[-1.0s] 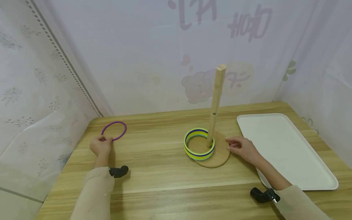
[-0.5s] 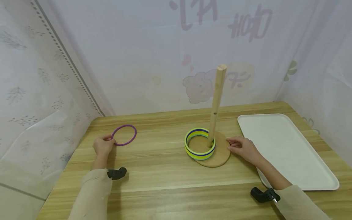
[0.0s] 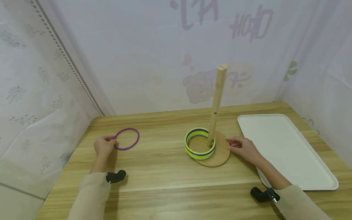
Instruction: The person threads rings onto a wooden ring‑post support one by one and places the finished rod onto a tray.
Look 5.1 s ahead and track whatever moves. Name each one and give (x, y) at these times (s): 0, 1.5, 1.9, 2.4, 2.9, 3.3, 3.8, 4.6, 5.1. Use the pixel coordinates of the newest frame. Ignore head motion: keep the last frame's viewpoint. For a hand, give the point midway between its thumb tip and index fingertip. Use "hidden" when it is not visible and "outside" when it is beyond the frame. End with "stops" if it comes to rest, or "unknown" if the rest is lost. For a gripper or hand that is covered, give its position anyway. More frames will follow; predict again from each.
purple plastic ring: (127, 139) (161, 99) (189, 71) (204, 93) (201, 126) (200, 135) (200, 138) stops
left hand: (109, 140) (140, 92) (160, 67) (183, 82) (185, 117) (186, 127) (185, 131) (192, 120) (214, 111)

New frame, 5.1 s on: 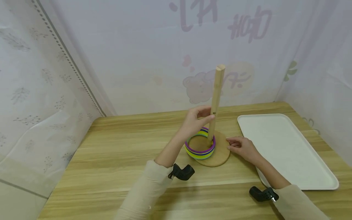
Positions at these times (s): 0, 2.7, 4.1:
purple plastic ring: (200, 141) (188, 133) (188, 144)
wooden ring post with round base and stacked rings: (213, 119) (197, 108) (198, 122)
white rectangular tray: (283, 149) (276, 149) (209, 158)
left hand: (213, 113) (194, 99) (196, 113)
right hand: (225, 144) (291, 140) (229, 146)

